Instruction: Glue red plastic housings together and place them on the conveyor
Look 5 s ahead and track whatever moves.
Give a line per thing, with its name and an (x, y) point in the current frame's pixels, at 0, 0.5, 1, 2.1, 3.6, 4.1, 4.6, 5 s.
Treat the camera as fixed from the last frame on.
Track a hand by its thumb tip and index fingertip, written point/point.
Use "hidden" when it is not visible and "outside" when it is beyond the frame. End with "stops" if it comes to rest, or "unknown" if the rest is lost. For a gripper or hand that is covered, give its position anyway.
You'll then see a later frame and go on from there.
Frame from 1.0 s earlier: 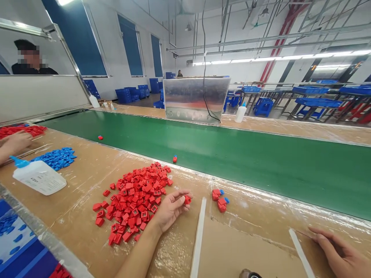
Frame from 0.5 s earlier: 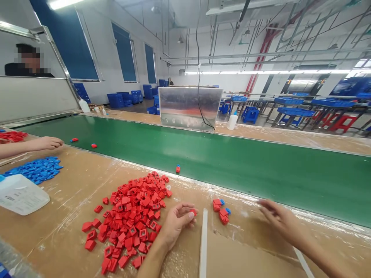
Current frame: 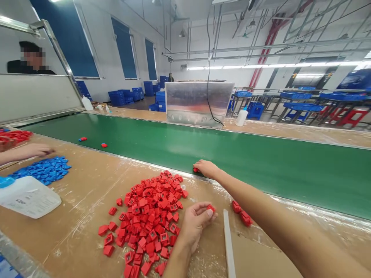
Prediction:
red plastic housing: (211, 209) (220, 212) outside outside outside outside outside outside
red housing with blue tip: (196, 169) outside hidden outside outside hidden hidden hidden
left hand: (214, 211)/(210, 206) (225, 217)/(221, 209) outside outside outside outside outside outside
right hand: (195, 173)/(193, 171) (302, 234)/(299, 234) outside outside outside outside outside outside

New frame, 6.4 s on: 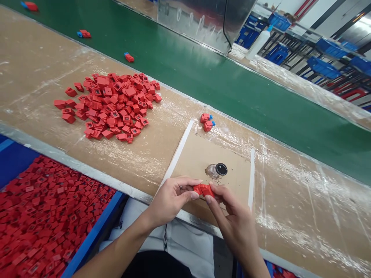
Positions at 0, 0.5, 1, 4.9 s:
left hand: (201, 192)/(206, 183) (205, 196)/(207, 183) (200, 199)/(208, 195) (163, 124)/(164, 125)
right hand: (208, 198)/(206, 190) (213, 199)/(214, 186) (210, 204)/(206, 196) unknown

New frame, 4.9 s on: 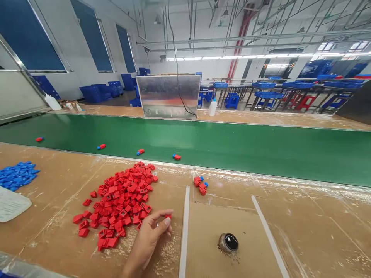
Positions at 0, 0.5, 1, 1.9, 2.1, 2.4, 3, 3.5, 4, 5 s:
red plastic housing: hidden hidden (176, 238) (219, 266) (218, 266) (219, 270) (221, 272) stops
red housing with blue tip: (177, 158) (177, 158) (203, 160) (260, 247) (250, 254) (244, 260) (241, 262) (238, 264) (233, 262) outside

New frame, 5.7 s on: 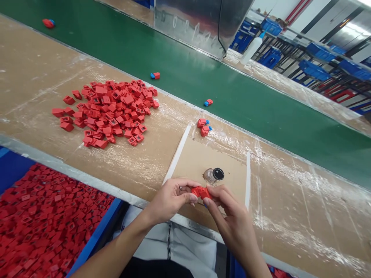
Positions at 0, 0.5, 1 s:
left hand: (200, 196)/(205, 189) (204, 201)/(206, 189) (202, 200)/(205, 203)

